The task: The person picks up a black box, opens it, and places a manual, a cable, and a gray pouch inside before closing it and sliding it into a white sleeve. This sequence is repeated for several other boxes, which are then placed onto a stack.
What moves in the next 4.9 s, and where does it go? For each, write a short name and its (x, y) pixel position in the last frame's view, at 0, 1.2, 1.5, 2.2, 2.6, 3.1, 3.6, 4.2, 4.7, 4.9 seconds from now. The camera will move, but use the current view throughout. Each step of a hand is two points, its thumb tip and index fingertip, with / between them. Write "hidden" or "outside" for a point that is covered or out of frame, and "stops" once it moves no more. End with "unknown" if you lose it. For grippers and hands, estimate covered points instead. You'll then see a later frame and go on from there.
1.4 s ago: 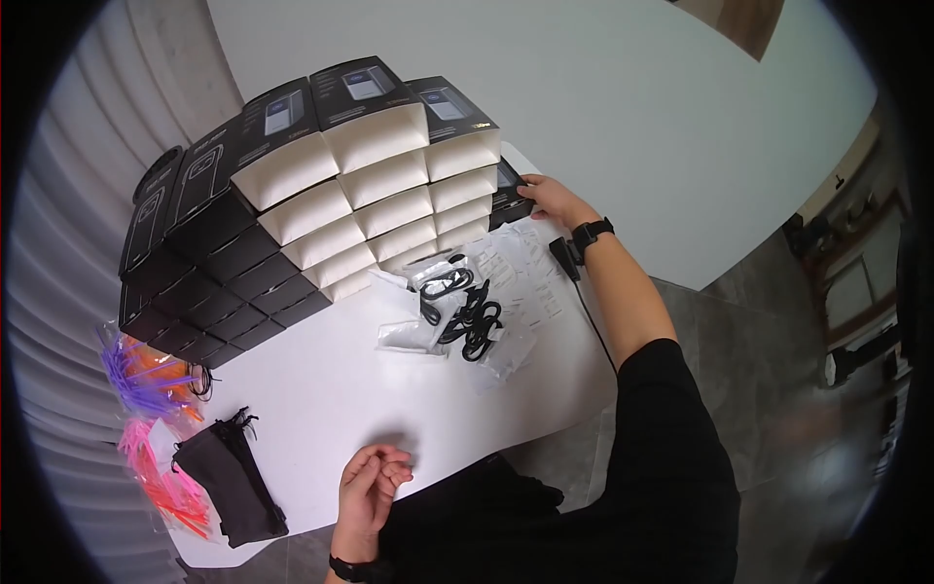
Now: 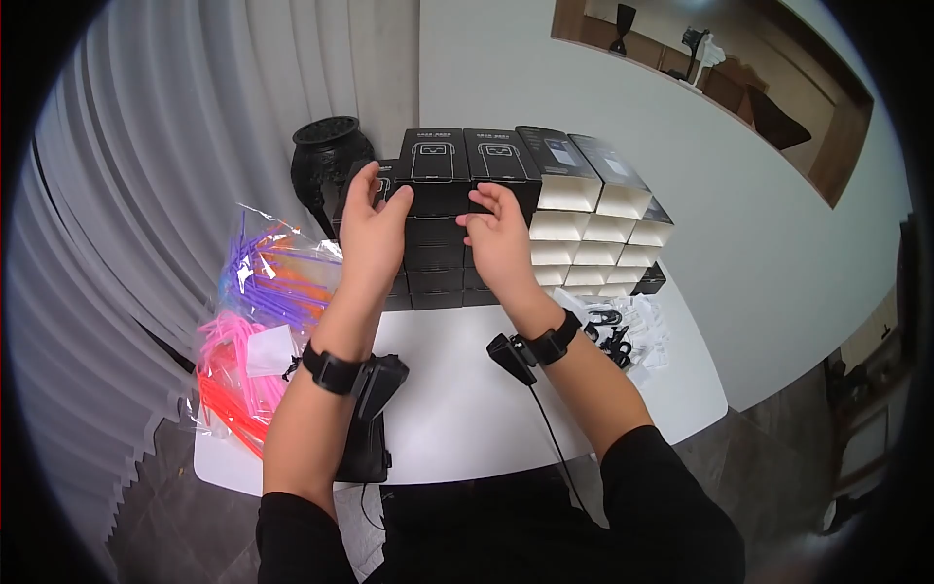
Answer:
black box with robot drawing: (433, 169) (422, 196) (478, 359) (499, 412) (497, 407) (489, 406) (491, 410) (489, 414) (480, 399) (480, 399)
left hand: (403, 185)/(376, 165) (390, 255)/(365, 213) (459, 429)/(437, 390) (478, 406)/(455, 365) (476, 361)/(452, 327) (497, 424)/(492, 404) (454, 432)/(449, 415) (450, 426)/(450, 408) (519, 410)/(528, 382) (577, 410)/(591, 391)
right hand: (469, 216)/(479, 188) (455, 298)/(482, 224) (506, 441)/(529, 385) (534, 417)/(546, 361) (522, 382)/(511, 349) (514, 421)/(502, 410) (568, 419)/(548, 399) (542, 443)/(529, 420) (656, 309)/(659, 306) (634, 318)/(644, 307)

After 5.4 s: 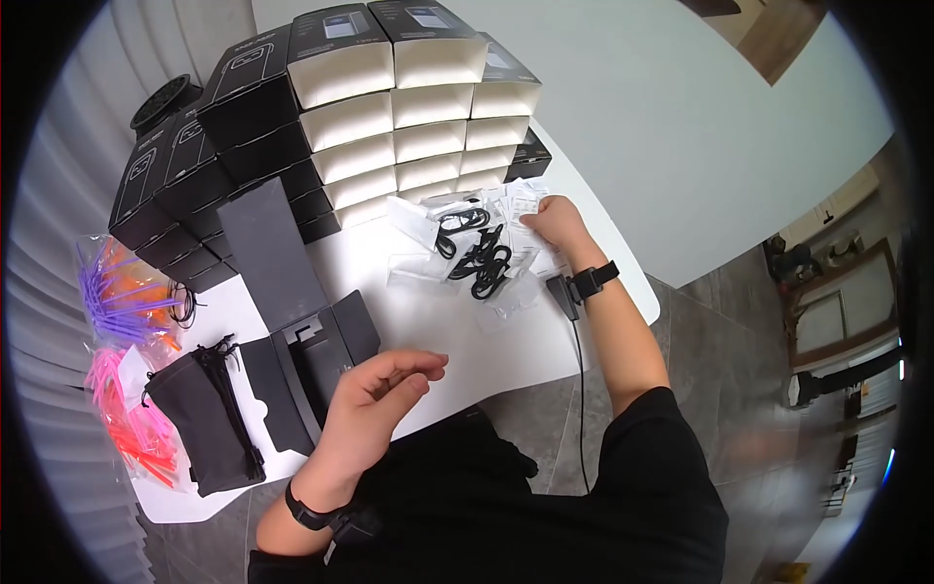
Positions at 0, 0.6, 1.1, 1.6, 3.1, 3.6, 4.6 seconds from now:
black box with robot drawing: (317, 368) (317, 368) (317, 368) (317, 368) (327, 380) (323, 384) (307, 391)
folded white paper manual: (525, 209) (530, 189) (345, 366) (325, 400) (333, 382) (318, 384) (280, 396)
left hand: (423, 382)/(440, 363) (373, 386)/(391, 366) (321, 403)/(326, 377) (312, 428)/(314, 399) (342, 456)/(328, 433) (342, 456)/(327, 432) (172, 380)/(168, 370)
right hand: (526, 220)/(544, 223) (529, 198)/(533, 190) (344, 395)/(339, 375) (321, 419)/(321, 400) (328, 370)/(310, 355) (326, 375)/(317, 364) (295, 460)/(280, 439)

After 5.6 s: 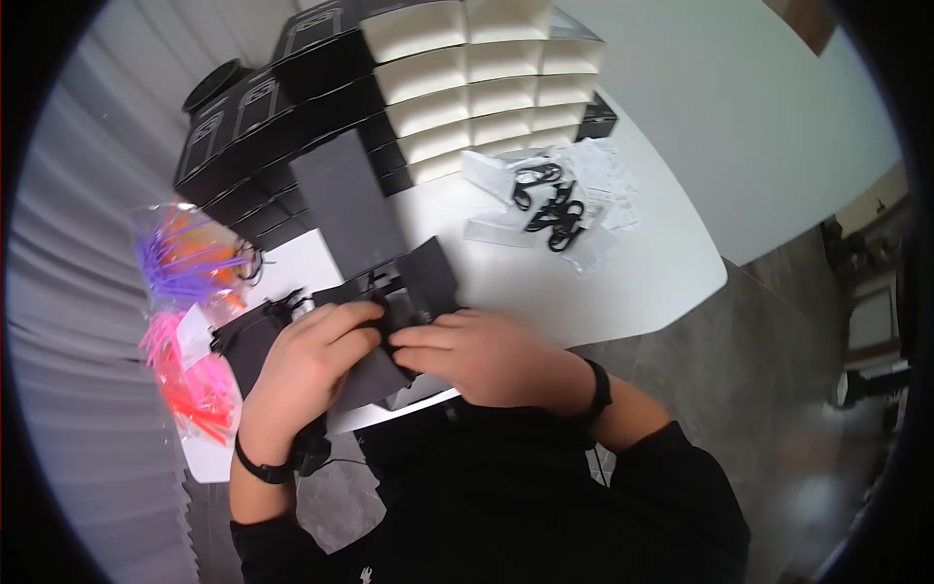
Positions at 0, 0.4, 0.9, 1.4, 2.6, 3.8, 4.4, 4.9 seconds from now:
gray drawstring pouch: (365, 368) (385, 363) (386, 369) (378, 372) (348, 350) (371, 399) (345, 367) (349, 397)
coiled black cable: (522, 194) (522, 194) (521, 195) (522, 197) (529, 221) stops
left hand: (353, 359)/(369, 341) (364, 354)/(380, 336) (363, 373)/(377, 353) (354, 371)/(368, 351) (285, 382)/(282, 358) (278, 404)/(327, 394) (295, 415)/(287, 409) (255, 410)/(264, 417)
right hand: (451, 368)/(409, 352) (483, 326)/(451, 311) (533, 196)/(534, 188) (538, 180)/(538, 164) (367, 399)/(360, 310) (363, 392)/(337, 366) (387, 401)/(376, 318) (383, 414)/(367, 335)

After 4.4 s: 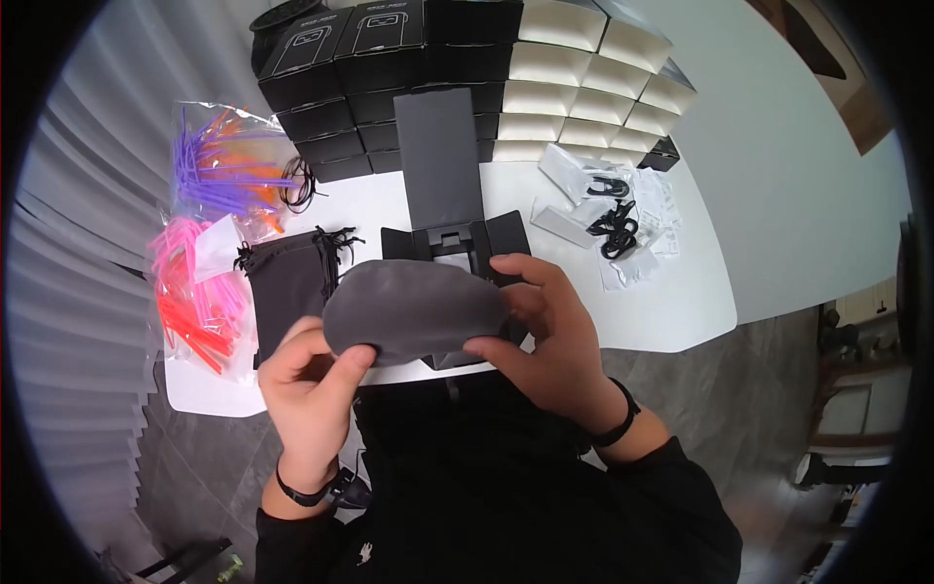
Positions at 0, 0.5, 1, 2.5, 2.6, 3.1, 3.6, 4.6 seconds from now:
gray drawstring pouch: (416, 311) (434, 344) (457, 288) (429, 296) (431, 298) (428, 301) (458, 297) (490, 315)
left hand: (369, 348)/(357, 340) (343, 329)/(338, 342) (398, 296)/(410, 271) (411, 317)/(429, 302) (418, 324)/(432, 307) (425, 341)/(429, 314) (422, 309)/(445, 316) (418, 305)/(451, 308)
right hand: (472, 351)/(492, 263) (486, 359)/(500, 274) (497, 263)/(510, 223) (490, 318)/(501, 303) (490, 313)/(505, 300) (487, 317)/(493, 298) (498, 296)/(508, 316) (531, 282)/(512, 283)

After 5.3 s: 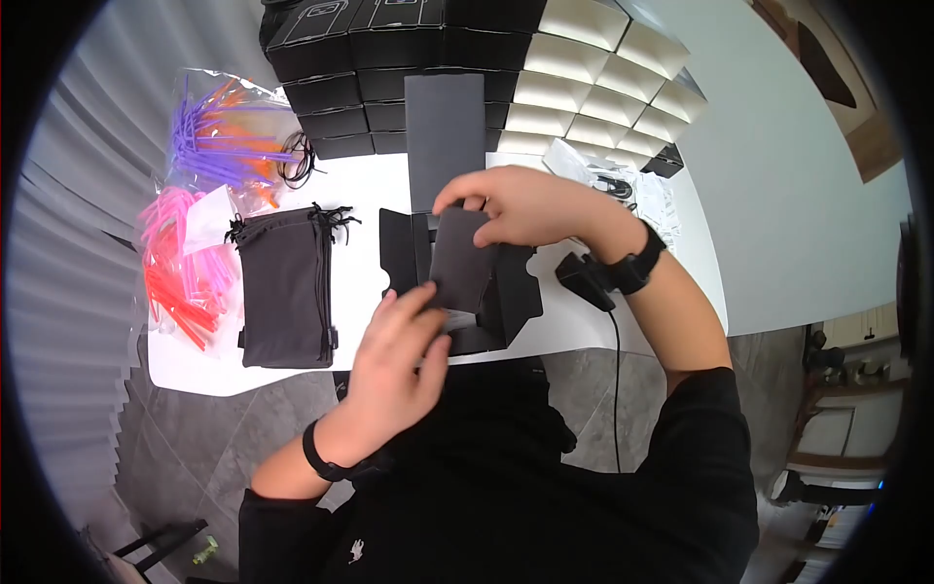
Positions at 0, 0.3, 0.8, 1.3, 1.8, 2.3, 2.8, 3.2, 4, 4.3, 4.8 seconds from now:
gray drawstring pouch: (463, 260) (457, 278) (456, 280) (455, 292) (457, 287) hidden hidden hidden hidden hidden hidden
left hand: (435, 341)/(438, 310) (468, 369)/(461, 331) (492, 361)/(471, 313) (484, 371)/(474, 333) (354, 310)/(366, 282) (466, 355)/(453, 296) (473, 361)/(461, 301) (464, 354)/(450, 295) (446, 349)/(432, 316) (448, 343)/(432, 317) (445, 340)/(435, 314)
right hand: (486, 244)/(445, 211) (473, 270)/(446, 247) (462, 265)/(446, 247) (462, 288)/(463, 279) (549, 274)/(544, 254) (494, 307)/(481, 290) (497, 192)/(513, 153) (501, 187)/(497, 170) (498, 338)/(495, 310) (488, 335)/(492, 309) (480, 337)/(484, 308)

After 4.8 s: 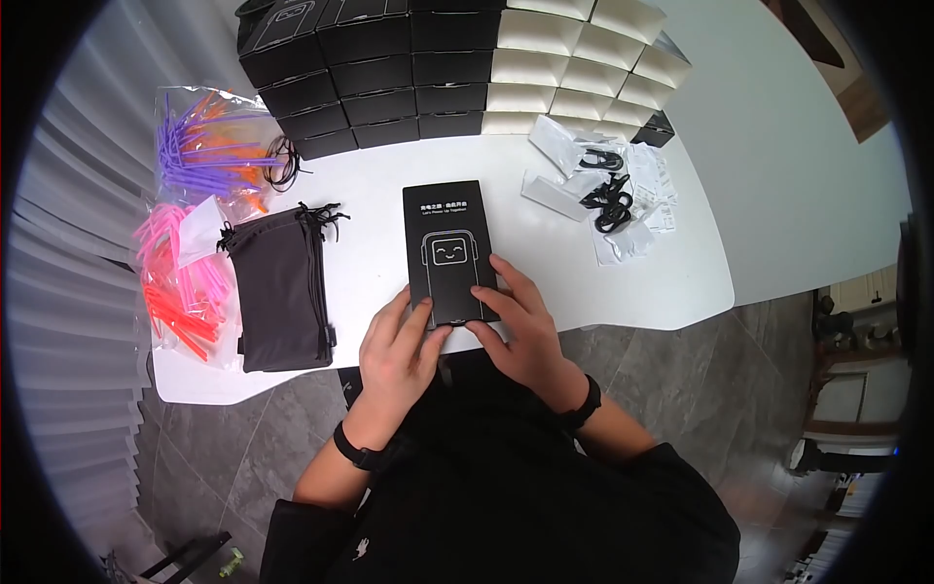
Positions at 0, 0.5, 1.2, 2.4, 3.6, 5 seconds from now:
black box with robot drawing: (450, 254) (449, 253) (453, 206) (496, 216) (471, 338) (463, 312)
printed box sleeve with white interior: (630, 16) (630, 16) (630, 16) outside (562, 164) (559, 178)
left hand: (440, 327)/(427, 302) (438, 325)/(430, 309) (407, 293)/(386, 229) (436, 290)/(427, 223) (391, 391)/(396, 313) (403, 360)/(400, 288)
right hand: (476, 321)/(477, 291) (477, 319)/(476, 298) (559, 242)/(551, 214) (710, 36)/(715, 47) (581, 268)/(603, 271) (550, 266)/(592, 206)

